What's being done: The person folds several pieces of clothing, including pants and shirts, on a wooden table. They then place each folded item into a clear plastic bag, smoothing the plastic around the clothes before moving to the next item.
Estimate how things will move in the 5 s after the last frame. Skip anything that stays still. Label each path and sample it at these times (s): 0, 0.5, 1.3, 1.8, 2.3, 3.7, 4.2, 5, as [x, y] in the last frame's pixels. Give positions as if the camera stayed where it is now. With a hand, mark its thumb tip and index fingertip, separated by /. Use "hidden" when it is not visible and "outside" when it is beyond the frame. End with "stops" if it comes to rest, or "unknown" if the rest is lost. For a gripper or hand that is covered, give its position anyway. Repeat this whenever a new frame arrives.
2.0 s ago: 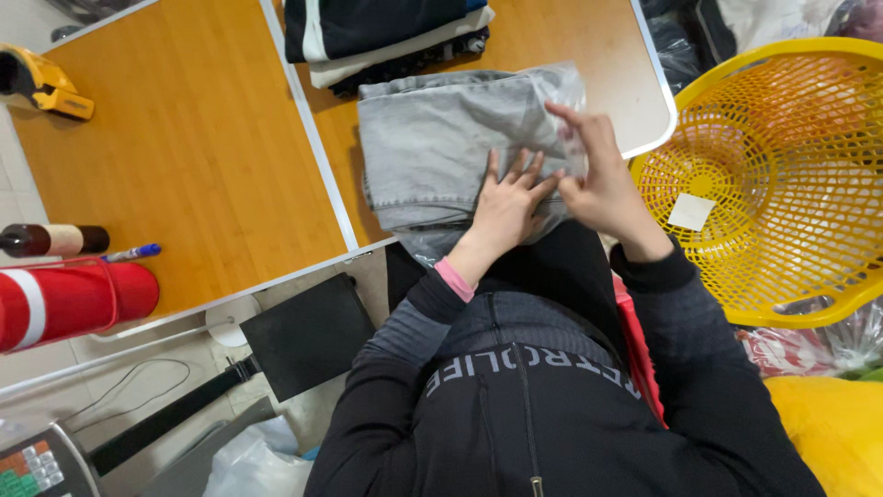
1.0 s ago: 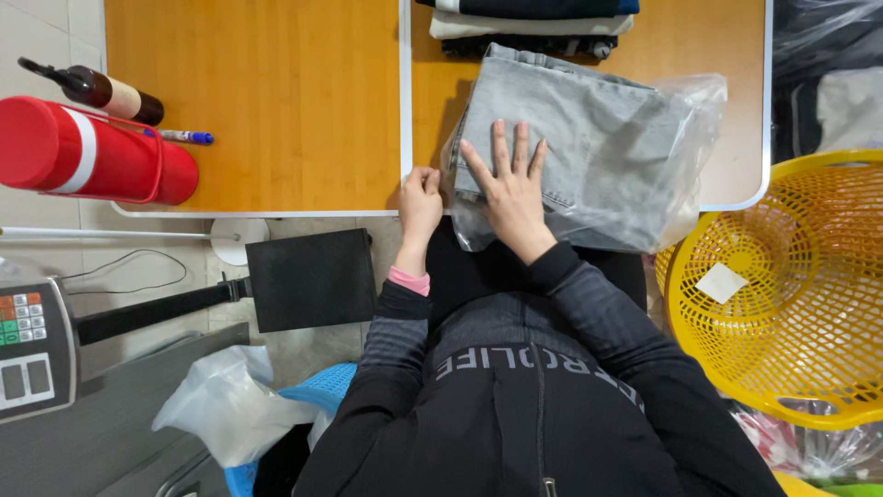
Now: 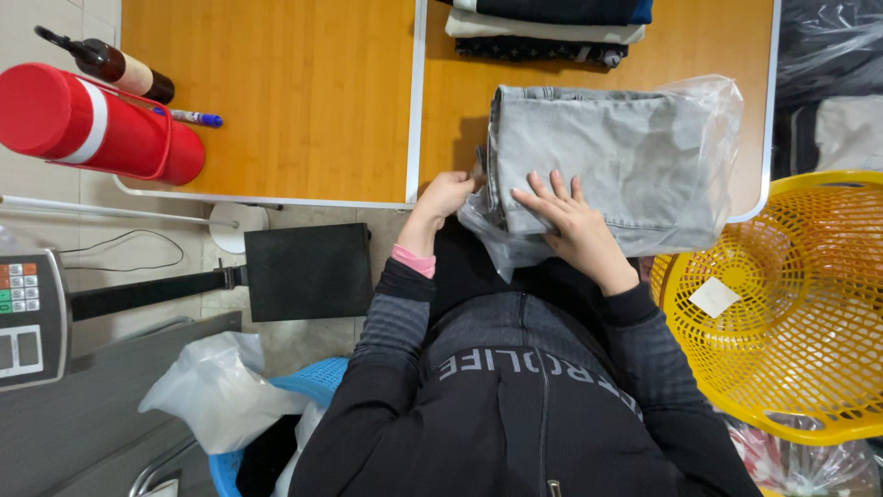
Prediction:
clear plastic bag: [635, 177] [635, 177] [642, 180] [677, 177] [650, 173] [716, 169] [628, 143] [614, 171]
folded grey jeans: [604, 166] [609, 175] [619, 189] [626, 183] [616, 187] [621, 169] [592, 168] [588, 170]
left hand: [478, 175]/[479, 185] [471, 123]/[471, 132] [494, 103]/[488, 110] [555, 85]/[545, 86] [570, 85]/[566, 84] [770, 64]/[830, 15] [469, 174]/[464, 176] [467, 171]/[464, 176]
right hand: [551, 236]/[519, 190] [561, 243]/[525, 202] [578, 261]/[540, 224] [555, 241]/[531, 202] [535, 253]/[533, 184] [507, 208]/[511, 154] [510, 225]/[505, 151] [495, 179]/[475, 139]

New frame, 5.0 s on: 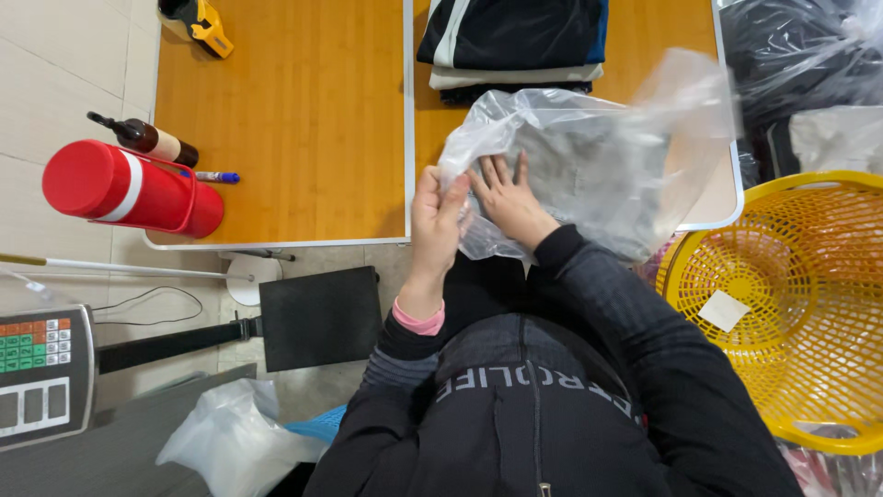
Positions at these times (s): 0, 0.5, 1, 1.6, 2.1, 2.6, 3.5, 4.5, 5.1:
clear plastic bag: [586, 166] [582, 164] [600, 166] [587, 164] [584, 147] [597, 159] [579, 155] [545, 125] [549, 97]
folded grey jeans: [573, 179] [554, 176] [576, 169] [576, 169] [576, 169] [576, 169] [559, 167] [550, 117] [552, 101]
left hand: [458, 179]/[456, 184] [414, 177]/[414, 162] [422, 195]/[426, 182] [468, 203]/[462, 201] [446, 171]/[446, 170] [466, 193]/[465, 183] [427, 129]/[443, 117] [534, 149]/[532, 107] [517, 95]/[522, 66]
right hand: [489, 197]/[468, 162] [505, 213]/[507, 174] [663, 222]/[658, 230] [679, 200]/[676, 190] [804, 259]/[865, 210] [686, 180]/[691, 154] [700, 117]/[707, 83] [581, 131]/[583, 115] outside

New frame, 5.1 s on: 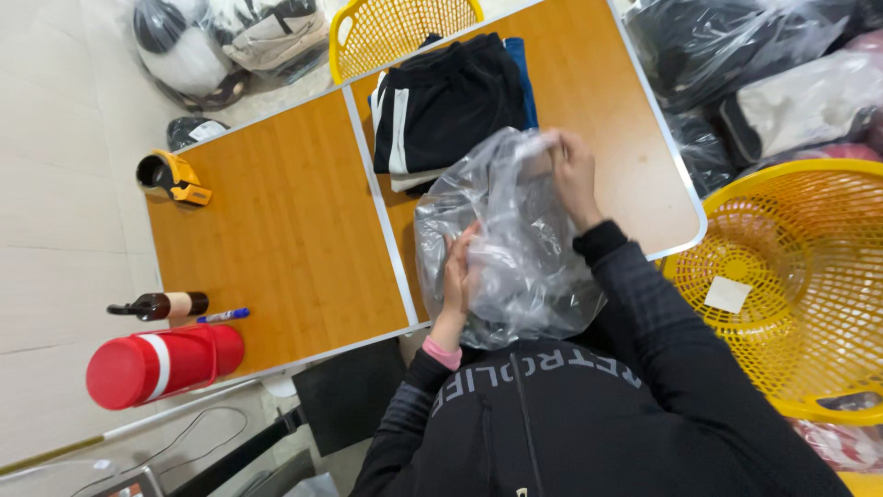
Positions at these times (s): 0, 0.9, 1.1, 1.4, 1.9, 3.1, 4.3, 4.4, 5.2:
clear plastic bag: [510, 242] [510, 238] [525, 246] [531, 238] [524, 232] [513, 237] [521, 270] stops
folded black striped and blue pants bundle: [453, 104] [453, 104] [453, 104] [453, 104] [453, 104] [453, 104] [453, 104] [453, 104] [470, 109]
left hand: [481, 254]/[479, 224] [551, 296]/[555, 273] [532, 296]/[519, 284] [516, 288]/[513, 242] [598, 248]/[619, 211] [594, 242]/[597, 199] [525, 287]/[524, 244] [525, 290]/[524, 250] [441, 172]/[437, 138]
right hand: [551, 139]/[548, 135] [595, 252]/[568, 219] [640, 247]/[622, 207] [604, 255]/[676, 189] [635, 252]/[640, 205] [593, 237]/[571, 208] [611, 263]/[606, 261] [607, 237]/[607, 237] [518, 164]/[502, 115]

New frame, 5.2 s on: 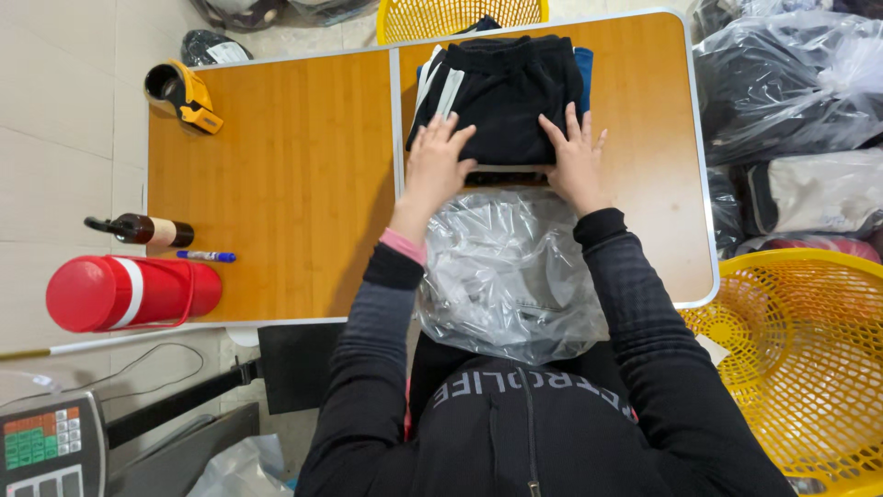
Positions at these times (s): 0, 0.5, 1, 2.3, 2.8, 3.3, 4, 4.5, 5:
clear plastic bag: [513, 273] [513, 273] [513, 273] [513, 273] [513, 273] [513, 273] [565, 322] [570, 292] [585, 286]
folded black striped and blue pants bundle: [499, 99] [503, 95] [504, 91] [522, 125] [519, 242] [514, 277] [515, 252] [496, 245] [522, 257]
left hand: [466, 163]/[471, 127] [434, 138]/[448, 118] [437, 138]/[452, 119] [441, 105]/[425, 84] [440, 289]/[460, 267] [461, 350]/[477, 302] [547, 288]/[549, 269] [493, 280]/[492, 258] [573, 315]/[585, 276]
right hand: [544, 172]/[541, 117] [563, 141]/[539, 115] [543, 160]/[547, 113] unknown

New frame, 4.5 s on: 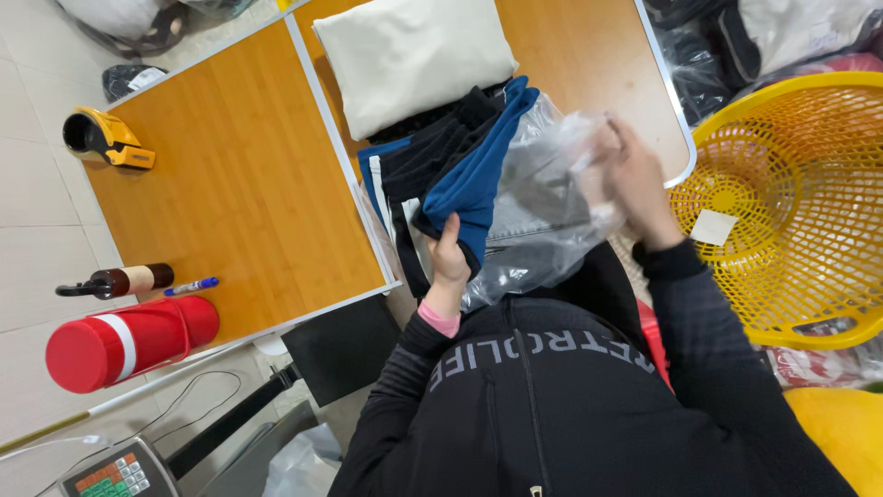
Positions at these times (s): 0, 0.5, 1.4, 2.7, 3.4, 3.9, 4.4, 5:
clear plastic bag: [545, 207] [555, 195] [556, 196] [529, 191] [510, 171] [502, 175] stops
folded black striped and blue pants bundle: [444, 179] [467, 182] [481, 186] [479, 204] [476, 206] [470, 203] [465, 206] [450, 215]
left hand: [452, 215]/[447, 195] [537, 224]/[535, 180] [560, 237]/[557, 177] [539, 148]/[534, 114] [452, 109]/[464, 85] [399, 130]/[397, 124] [378, 148]/[383, 129] [381, 238]/[366, 225]
right hand: [592, 147]/[609, 120] [588, 45]/[556, 62] [588, 102]/[600, 104] [540, 88]/[532, 84] [474, 218]/[462, 156] [468, 226]/[456, 163] [468, 227]/[451, 163] [370, 215]/[372, 160]

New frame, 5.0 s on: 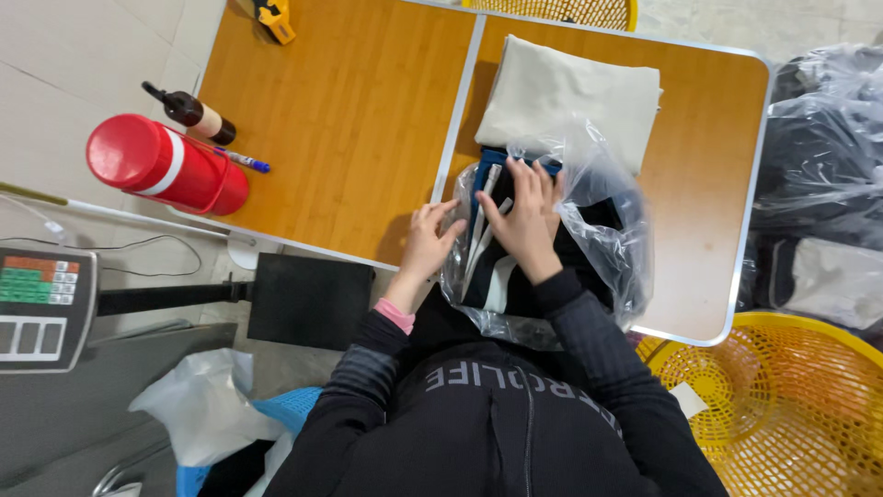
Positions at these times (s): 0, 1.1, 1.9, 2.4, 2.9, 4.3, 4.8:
clear plastic bag: [566, 242] [552, 240] [566, 240] [565, 230] [570, 237] [608, 247] [613, 256]
folded black striped and blue pants bundle: [538, 242] [528, 245] [554, 237] [563, 242] [597, 246] [597, 246] [581, 241]
left hand: [462, 221]/[456, 202] [441, 185]/[447, 184] [477, 207]/[470, 208] [452, 171]/[453, 172] [488, 245]/[451, 218] [590, 267]/[584, 256] [626, 259]/[651, 216]
right hand: [475, 196]/[510, 156] [501, 200]/[506, 164] [481, 226]/[515, 182] [484, 225]/[495, 196] [494, 290]/[500, 252] [643, 272]/[718, 242] [639, 288]/[701, 258]

